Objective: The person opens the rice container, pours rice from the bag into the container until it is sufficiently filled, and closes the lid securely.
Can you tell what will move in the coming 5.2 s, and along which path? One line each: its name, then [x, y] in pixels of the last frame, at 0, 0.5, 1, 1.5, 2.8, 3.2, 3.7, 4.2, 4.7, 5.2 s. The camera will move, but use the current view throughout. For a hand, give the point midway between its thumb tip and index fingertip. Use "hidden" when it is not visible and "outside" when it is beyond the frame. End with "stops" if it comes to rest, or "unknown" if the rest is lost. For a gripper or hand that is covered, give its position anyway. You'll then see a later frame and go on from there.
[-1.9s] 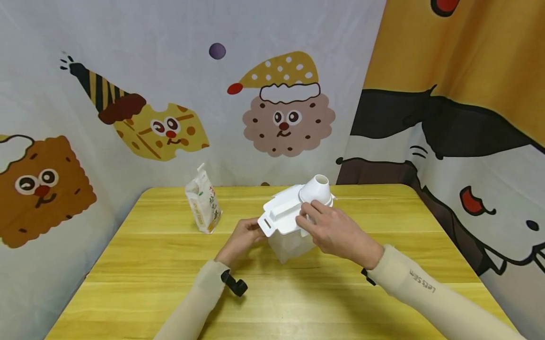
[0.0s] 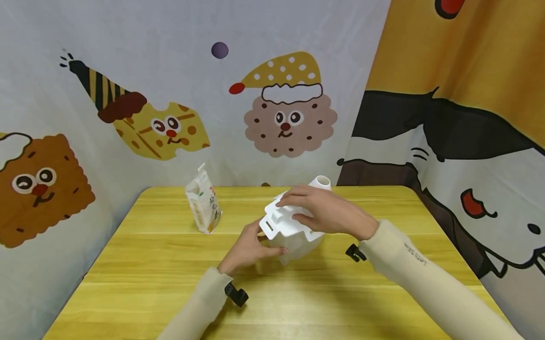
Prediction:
white container lid with spout cup: [294, 210] [293, 210] [293, 209] [316, 190] [371, 199] [367, 212] [363, 228] [362, 229] [373, 228] [373, 228]
right hand: [288, 215] [286, 213] [286, 209] [310, 188] [364, 193] [359, 206] [355, 221] [353, 225] [344, 217] [333, 214]

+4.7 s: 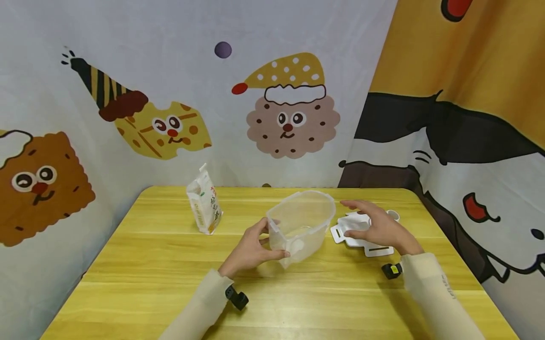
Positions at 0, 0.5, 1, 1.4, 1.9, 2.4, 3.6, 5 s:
left hand: [286, 240] [286, 239] [287, 239] [286, 239] [278, 237] [251, 210] [202, 202] [212, 213]
right hand: [345, 219] [334, 216] [325, 214] stops

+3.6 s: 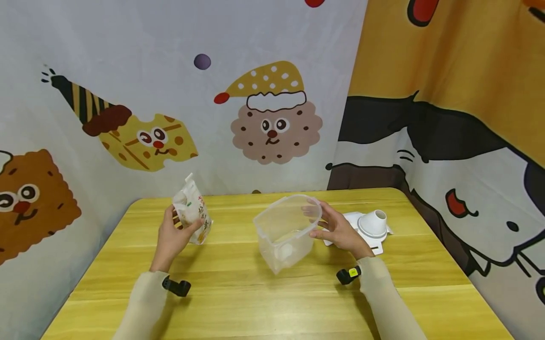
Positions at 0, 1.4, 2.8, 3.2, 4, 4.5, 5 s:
white printed rice bag: [192, 211] [196, 215] [209, 199] [215, 191] [227, 182] [253, 185] [283, 197]
left hand: [190, 211] [200, 222] [216, 210] [222, 202] [237, 195] [263, 201] [292, 210]
right hand: [311, 216] [311, 217] [311, 216] [311, 216] [329, 207] [329, 196] [322, 202]

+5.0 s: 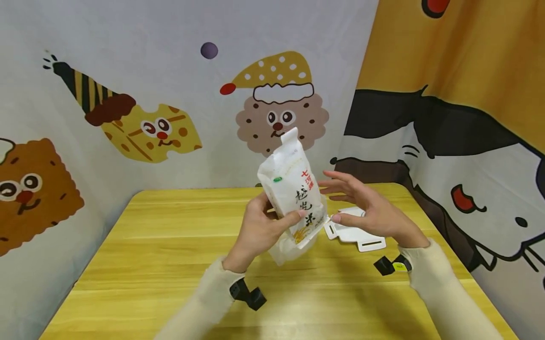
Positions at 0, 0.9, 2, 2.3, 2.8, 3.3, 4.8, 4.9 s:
white printed rice bag: [292, 190] [331, 207] [351, 211] [353, 213] [355, 216] [357, 218] [352, 215] [352, 215]
left hand: [301, 203] [339, 220] [348, 218] [352, 221] [346, 220] [355, 226] [351, 219] [351, 219]
right hand: [331, 195] [347, 215] [366, 217] [369, 218] [369, 221] [370, 222] [364, 213] [364, 212]

